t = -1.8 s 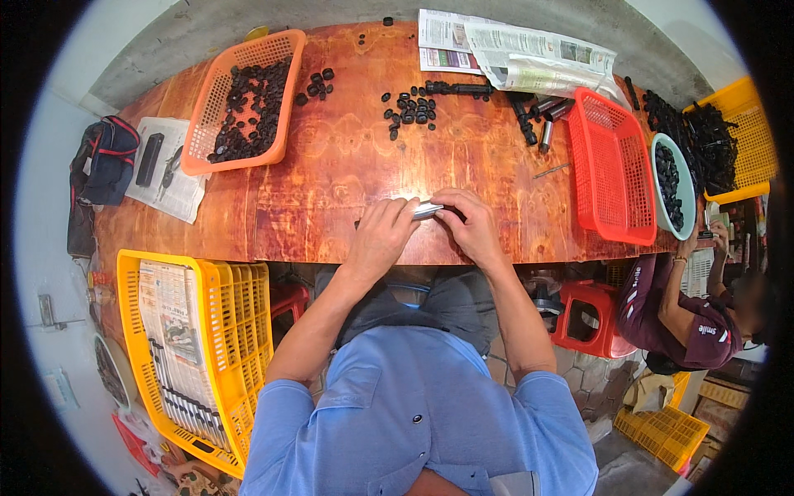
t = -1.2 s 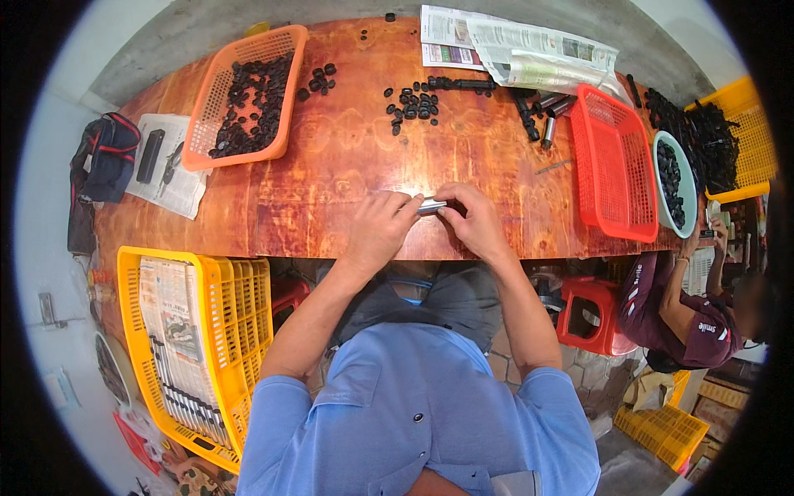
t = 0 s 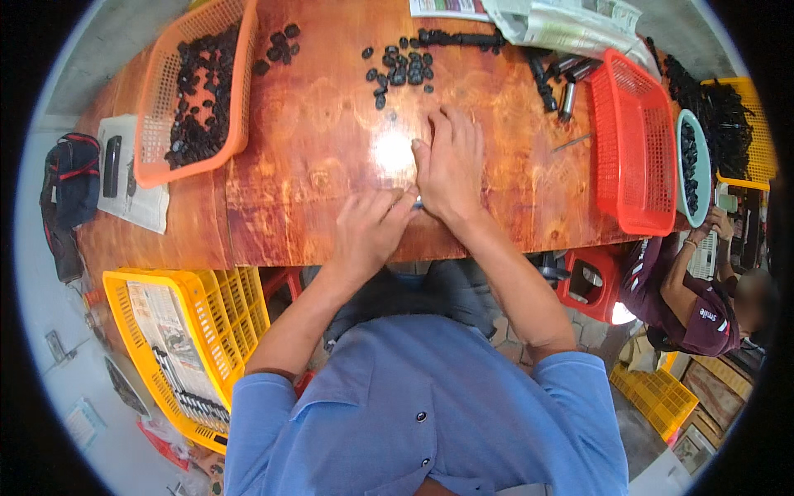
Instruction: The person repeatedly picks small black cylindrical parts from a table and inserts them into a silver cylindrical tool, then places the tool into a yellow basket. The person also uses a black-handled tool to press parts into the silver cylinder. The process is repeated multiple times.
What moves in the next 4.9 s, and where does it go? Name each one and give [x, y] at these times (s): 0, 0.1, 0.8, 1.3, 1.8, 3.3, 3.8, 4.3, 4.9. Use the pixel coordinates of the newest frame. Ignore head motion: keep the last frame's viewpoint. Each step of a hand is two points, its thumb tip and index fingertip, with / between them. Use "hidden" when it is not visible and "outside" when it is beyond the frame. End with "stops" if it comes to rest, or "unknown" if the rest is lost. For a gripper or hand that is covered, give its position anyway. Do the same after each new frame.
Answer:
silver flashlight tube: [407, 203] [407, 201] [417, 241] [424, 245] [222, 278] [178, 371] hidden hidden hidden
left hand: [413, 214]/[410, 193] [414, 210]/[409, 188] [414, 274]/[429, 229] [426, 264]/[431, 223] [246, 298]/[215, 270] [180, 367]/[179, 365] [165, 357]/[155, 356] [130, 319]/[118, 310] [307, 219]/[304, 203]
right hand: [420, 142]/[438, 110] [423, 138]/[440, 111] [446, 124]/[445, 119] [442, 123]/[442, 119] [458, 116]/[459, 108] [452, 132]/[451, 124] [434, 141]/[436, 131] [629, 147]/[635, 135] [644, 169]/[645, 163]

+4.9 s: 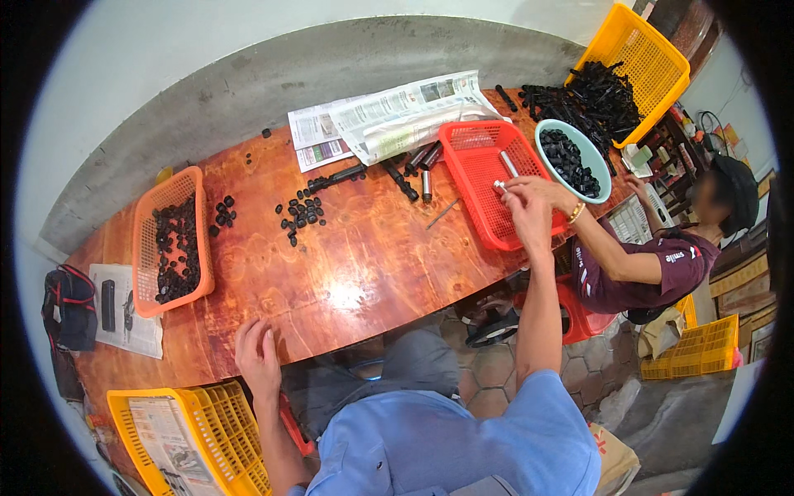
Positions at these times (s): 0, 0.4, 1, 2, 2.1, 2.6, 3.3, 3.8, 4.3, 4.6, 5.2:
silver flashlight tube: [511, 167] [515, 173] [507, 156] [313, 299] [312, 300] [313, 305] [316, 304] [320, 306] [321, 308] [322, 308] [319, 323]
small black button cap: hidden hidden hidden [317, 213] [314, 215] [333, 228] [363, 246] [366, 251] [355, 264] [328, 290] hidden
left hand: [266, 335]/[262, 324] [278, 321]/[275, 315] [280, 319]/[278, 315] [313, 292]/[320, 276] [313, 293]/[320, 277] [315, 294]/[322, 279] [324, 297]/[326, 277] [325, 298]/[330, 279] [328, 302]/[328, 276] [331, 302]/[331, 277] [323, 302]/[331, 295]
right hand: [509, 196]/[511, 191] [528, 183]/[529, 181] [506, 173]/[516, 173] [320, 218]/[319, 208] [317, 221]/[315, 210] [345, 241]/[349, 238] [366, 248]/[362, 238] [369, 255]/[367, 244] [361, 267]/[359, 254] [337, 294]/[332, 281] [338, 308]/[329, 296]

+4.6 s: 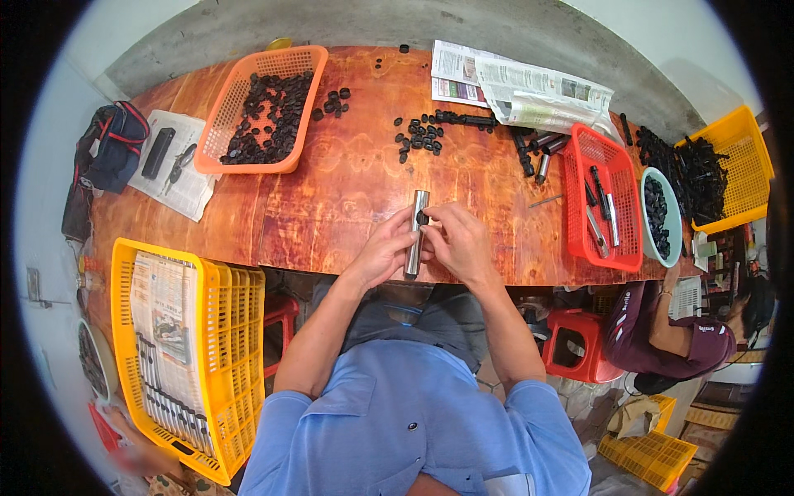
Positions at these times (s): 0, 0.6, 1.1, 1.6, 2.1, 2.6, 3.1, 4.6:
silver flashlight tube: [417, 233] [410, 245] [419, 272] [426, 266] [418, 222] [416, 221] [418, 224] [417, 232]
small black button cap: [423, 218] hidden hidden [435, 250] hidden hidden hidden hidden
left hand: [418, 232]/[425, 208] [411, 228]/[420, 225] [423, 245]/[440, 262] [431, 251]/[440, 257] [420, 234]/[423, 210] [421, 231]/[424, 211] [422, 234]/[425, 215] [420, 242]/[415, 231]
right hand: [430, 226]/[431, 212] [425, 240]/[425, 224] [438, 234]/[432, 231] [448, 230]/[444, 218] [446, 213]/[441, 205] [446, 219]/[442, 209] [446, 224]/[445, 215] [441, 186]/[445, 177]

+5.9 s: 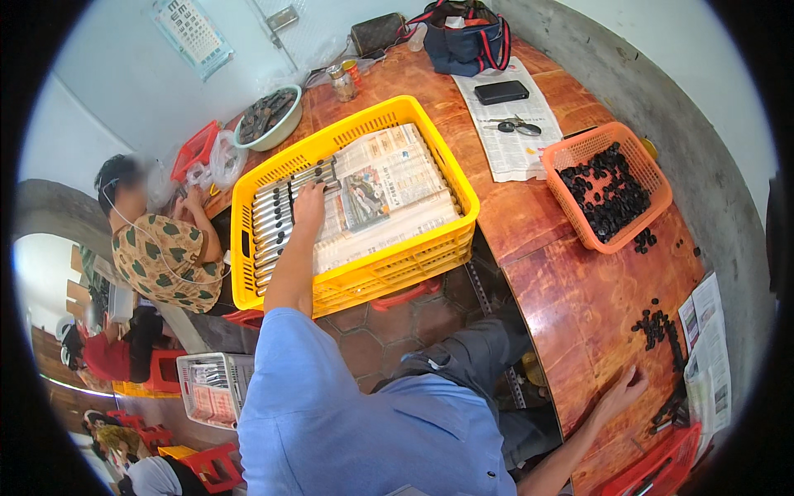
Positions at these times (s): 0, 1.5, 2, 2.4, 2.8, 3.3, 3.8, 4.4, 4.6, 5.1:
silver flashlight tube: hidden [633, 489] [622, 453] [578, 436] [587, 373] [585, 375] [584, 404] [593, 373] [598, 348] [598, 329]
long black plastic insert: [667, 403] [667, 403] [667, 403] [667, 403] [670, 393] [637, 416] [582, 422] [595, 388] [592, 398] [574, 393]
left hand: [319, 194]/[323, 187] [539, 257]/[548, 248] [584, 414]/[606, 405] [558, 425]/[568, 420] [586, 370]/[585, 369] [585, 371]/[589, 370] [575, 417]/[579, 409] [593, 370]/[597, 370] [596, 333]/[603, 342] [596, 309]/[605, 322]
right hand: [636, 368]/[639, 369] outside [596, 476]/[612, 466] [593, 433]/[603, 421] [659, 406]/[663, 406] [631, 432]/[639, 432] [603, 419]/[614, 404] [574, 402]/[577, 393] [574, 414]/[580, 409] [555, 413]/[569, 409]

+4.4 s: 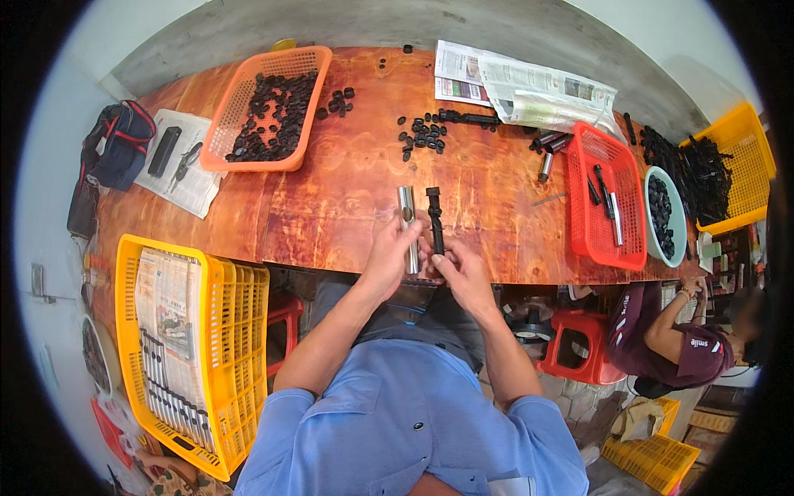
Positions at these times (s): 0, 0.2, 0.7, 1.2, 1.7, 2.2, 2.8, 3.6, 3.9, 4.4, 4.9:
silver flashlight tube: [409, 229] [389, 212] [370, 202] [373, 199] [375, 197] [378, 197] [392, 194] [456, 217] [458, 220] [456, 222] [410, 192]
long black plastic insert: [437, 229] [443, 239] [418, 258] [415, 260] [416, 260] [415, 258] [423, 257] [438, 284] [439, 283] [439, 282] [425, 265]
left hand: [414, 224]/[421, 218] [379, 203]/[394, 199] [354, 193]/[374, 188] [357, 192]/[377, 183] [360, 191]/[379, 181] [368, 191]/[384, 179] [420, 236]/[415, 210] [448, 269]/[459, 255] [444, 266]/[458, 257] [442, 268]/[455, 257] [415, 233]/[424, 229]
right hand: [437, 257]/[432, 248] [449, 264]/[450, 253] [431, 284]/[437, 269] [427, 285]/[432, 271] [426, 284]/[430, 271] [420, 281]/[425, 265] [426, 275]/[431, 260] [456, 214]/[445, 212] [458, 217]/[448, 216] [454, 219]/[446, 220] [441, 253]/[431, 235]

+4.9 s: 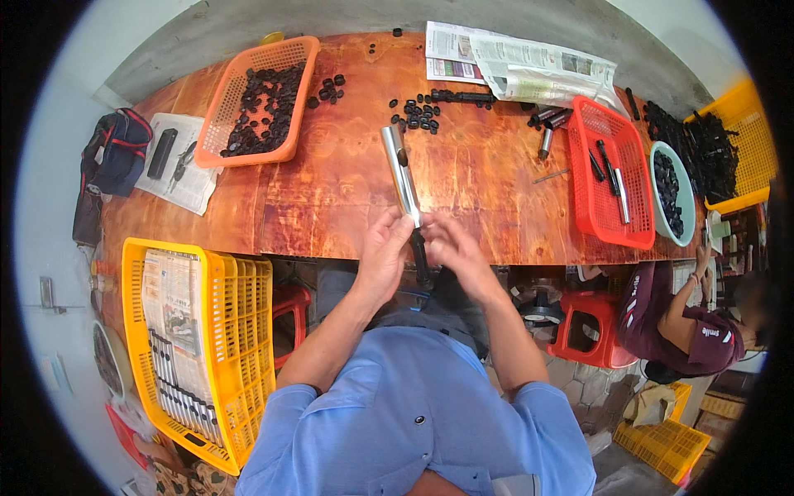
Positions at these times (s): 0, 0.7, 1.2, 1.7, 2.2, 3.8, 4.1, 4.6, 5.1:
silver flashlight tube: [402, 175] [375, 204] [372, 208] [369, 208] [364, 211] [411, 223] [391, 212] [392, 216] [393, 223]
long black plastic insert: [419, 248] [417, 256] [415, 256] [415, 256] [422, 257] [440, 266] [431, 250] [432, 253] [428, 264]
left hand: [409, 216]/[418, 212] [358, 173]/[372, 181] [348, 174]/[367, 186] [356, 171]/[366, 186] [349, 169]/[364, 184] [412, 199]/[414, 202] [388, 192]/[390, 191] [387, 194]/[390, 194] [388, 194]/[395, 198]
right hand: [437, 235]/[426, 217] [427, 258]/[412, 261] [422, 259]/[407, 265] [436, 249]/[420, 247] [506, 235]/[472, 206] [471, 218]/[440, 217] [424, 263]/[433, 239] [426, 259]/[434, 241] [461, 240]/[448, 224]

